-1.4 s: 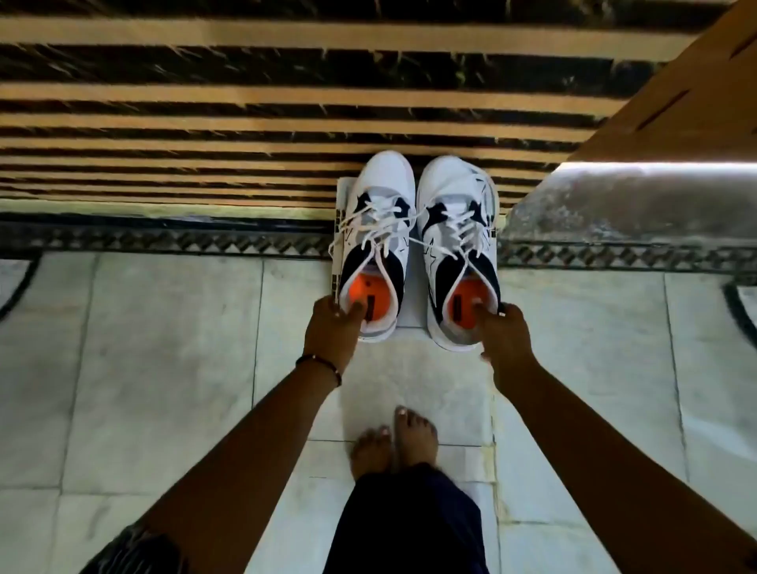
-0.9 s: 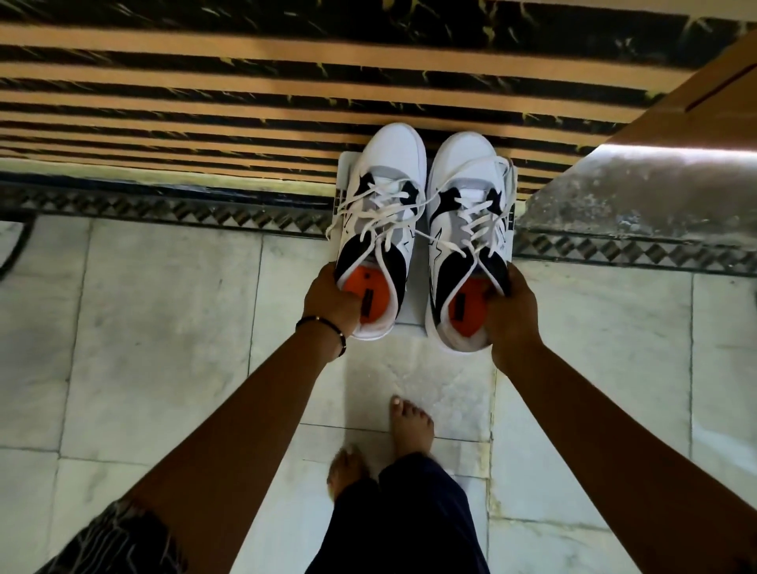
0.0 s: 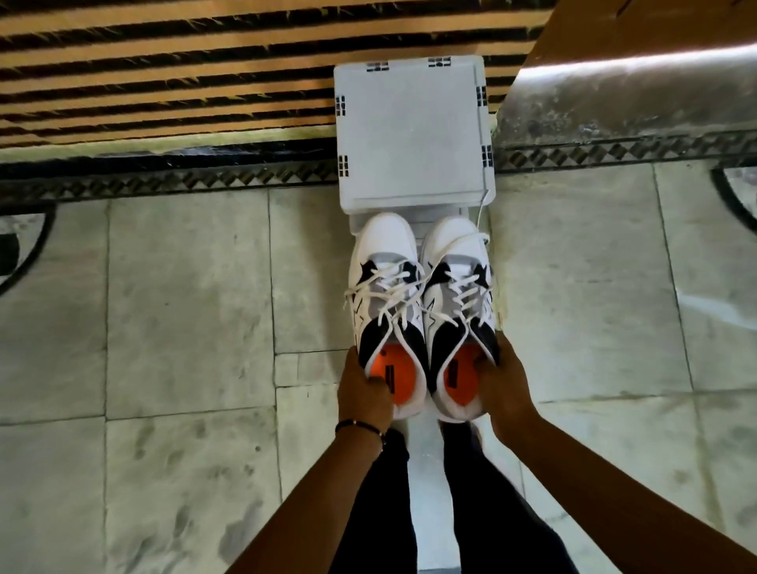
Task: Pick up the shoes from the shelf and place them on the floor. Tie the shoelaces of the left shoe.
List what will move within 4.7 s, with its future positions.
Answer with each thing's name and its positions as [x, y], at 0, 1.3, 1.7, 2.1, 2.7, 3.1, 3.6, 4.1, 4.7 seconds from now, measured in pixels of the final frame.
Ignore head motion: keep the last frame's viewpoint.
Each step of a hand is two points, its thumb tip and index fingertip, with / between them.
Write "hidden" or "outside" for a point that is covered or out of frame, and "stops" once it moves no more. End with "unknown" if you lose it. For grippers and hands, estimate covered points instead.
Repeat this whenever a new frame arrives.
white and black sneaker with orange insole (left foot): [388, 315] [393, 326] [394, 324] [394, 329] [392, 335] [393, 334] [393, 336] [393, 337] [392, 327]
white and black sneaker with orange insole (right foot): [459, 318] [431, 325] stops
left hand: [371, 382]/[367, 343] [396, 332]/[384, 310] [396, 329]/[389, 305] [399, 315]/[391, 320] [391, 292]/[405, 289] [393, 307]/[395, 301] [399, 312]/[395, 315] [395, 309]/[401, 305] [361, 304]/[366, 278]
right hand: [481, 358]/[474, 330] [412, 318]/[404, 306] [422, 301]/[428, 283] [410, 300]/[422, 304] [387, 311]/[385, 311] [400, 296]/[398, 302] [398, 304]/[395, 305] [401, 301]/[400, 302] [418, 297]/[432, 311]

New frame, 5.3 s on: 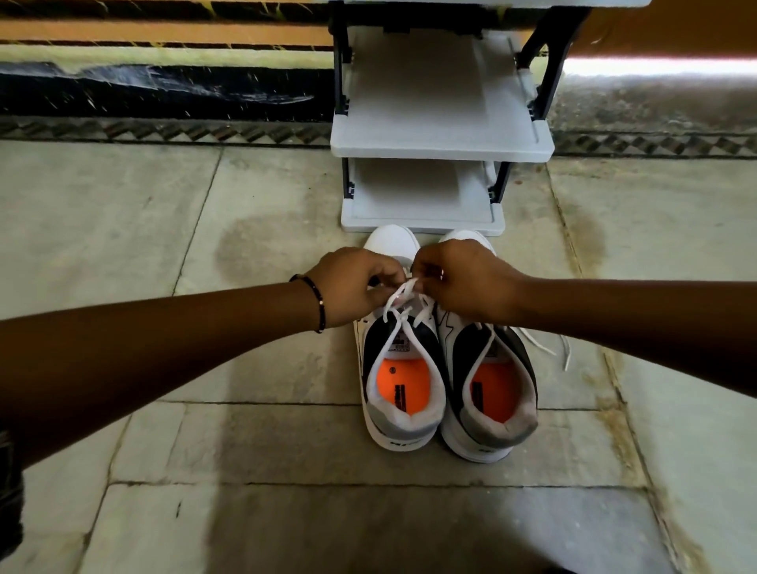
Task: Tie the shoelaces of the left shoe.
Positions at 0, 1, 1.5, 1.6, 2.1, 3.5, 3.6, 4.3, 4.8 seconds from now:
left hand: [395, 288]/[405, 292] [390, 283]/[393, 283] [330, 296]/[354, 303] [328, 295]/[346, 306] [320, 286]/[327, 304] [400, 296]/[393, 269] [402, 296]/[405, 283] [396, 274]/[395, 280] [393, 283]/[406, 287]
right hand: [417, 281]/[417, 287] [426, 286]/[421, 286] [455, 316]/[442, 313] [457, 320]/[444, 316] [453, 330]/[451, 337] [408, 296]/[392, 282] [404, 292]/[389, 284] [403, 285]/[391, 281] [409, 285]/[392, 287]

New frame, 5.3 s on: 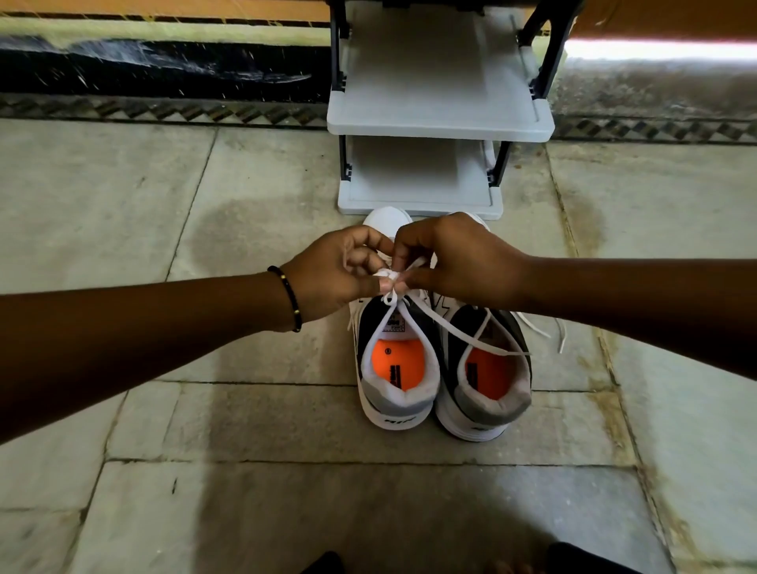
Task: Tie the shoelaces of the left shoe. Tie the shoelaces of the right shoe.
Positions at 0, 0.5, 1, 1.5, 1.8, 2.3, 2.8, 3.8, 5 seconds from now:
left hand: [390, 286]/[397, 256] [393, 299]/[398, 280] [382, 286]/[400, 285] [366, 254]/[367, 270] [346, 265]/[347, 274] [349, 276]/[348, 286] [464, 396]/[475, 310] [488, 291]/[480, 280] [498, 273]/[491, 286]
right hand: [393, 284]/[394, 273] [393, 287]/[407, 273] [391, 280]/[393, 269] [415, 283]/[404, 258] [441, 308]/[428, 300] [447, 311]/[441, 312] [504, 348]/[542, 345] [490, 309]/[477, 302] [497, 248]/[491, 271]

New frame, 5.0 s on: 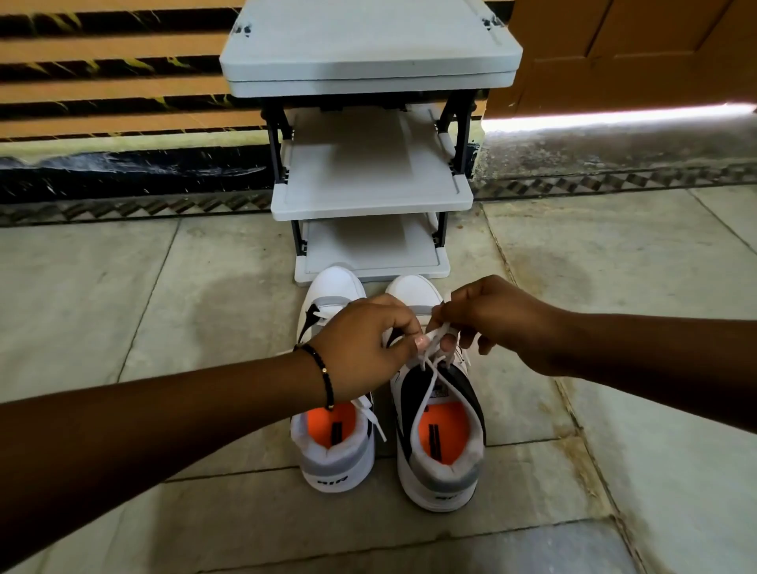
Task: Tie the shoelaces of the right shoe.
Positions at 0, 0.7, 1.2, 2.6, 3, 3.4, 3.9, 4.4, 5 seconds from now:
white and black sneaker with orange insole (right foot): [433, 391] [433, 391] [432, 391] [432, 391] [431, 390] [414, 378] [413, 380] [419, 385] [421, 387]
left hand: [429, 335]/[423, 349] [444, 352]/[426, 329] [423, 326]/[439, 338] [423, 329]/[408, 321] [367, 316]/[395, 319] [337, 337]/[353, 324] [381, 347]/[397, 341] [395, 344]/[392, 362] [406, 327]/[429, 315]
right hand: [428, 311]/[429, 332] [424, 321]/[422, 332] [424, 323]/[423, 326] [437, 306]/[436, 315] [471, 308]/[479, 322] [504, 358]/[524, 359] [435, 383]/[450, 382] [452, 352]/[456, 372] [427, 331]/[407, 326]

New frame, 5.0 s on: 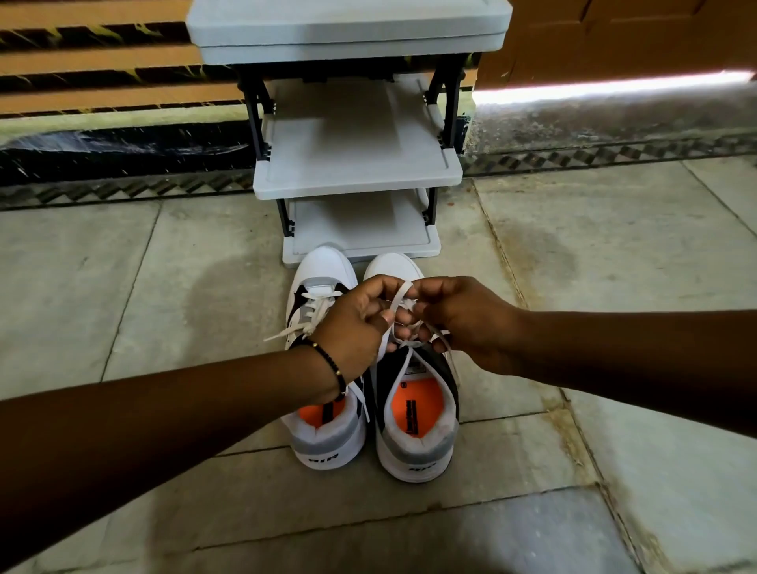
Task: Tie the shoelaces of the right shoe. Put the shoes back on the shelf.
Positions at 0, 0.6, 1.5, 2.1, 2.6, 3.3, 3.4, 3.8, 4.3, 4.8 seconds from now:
white and black sneaker with orange insole (left foot): [323, 357] [323, 357] [323, 357] [323, 357] [323, 357] [323, 357] [323, 357] [323, 357] [326, 347] [313, 312]
white and black sneaker with orange insole (right foot): [410, 366] [410, 366] [410, 367] [411, 367] [411, 369] [408, 368] [408, 369] [409, 367] [408, 360] [400, 323]
left hand: [394, 306]/[417, 293] [414, 314]/[416, 306] [403, 313]/[412, 307] [412, 330]/[408, 304] [401, 321]/[423, 331] [356, 311]/[353, 309] [351, 311]/[349, 310] [342, 320]/[348, 285] [343, 412]/[319, 339] [306, 379]/[301, 331]
right hand: [416, 309]/[395, 305] [419, 320]/[410, 321] [418, 316]/[409, 317] [412, 339]/[418, 330] [406, 327]/[397, 313] [478, 329]/[441, 321] [479, 344]/[434, 334] [472, 330]/[473, 330] [413, 367]/[415, 348] [408, 319]/[414, 329]

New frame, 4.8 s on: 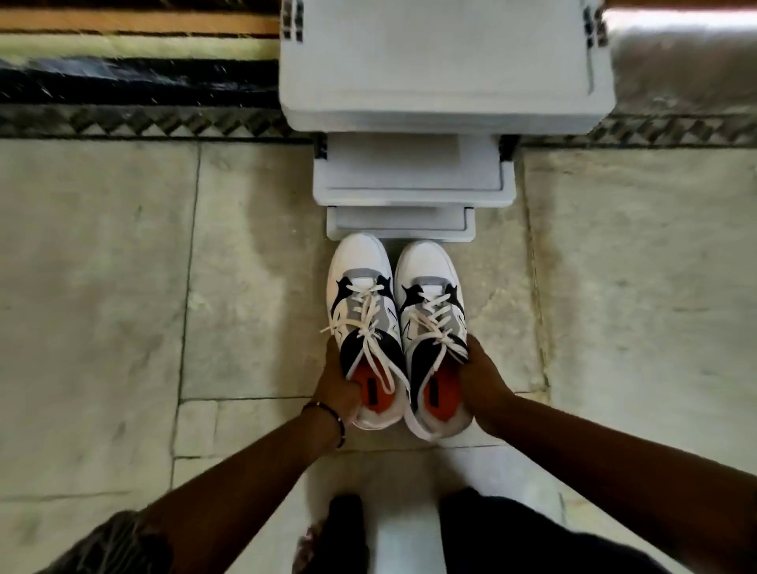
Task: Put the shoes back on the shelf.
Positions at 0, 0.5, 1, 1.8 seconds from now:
white and black sneaker with orange insole (left foot): [367, 330] [325, 380] outside outside
white and black sneaker with orange insole (right foot): [434, 338] [617, 417] outside outside
left hand: [359, 377]/[352, 330] outside/[252, 375] outside outside
right hand: [443, 347]/[443, 337] [700, 548]/[681, 393] outside outside

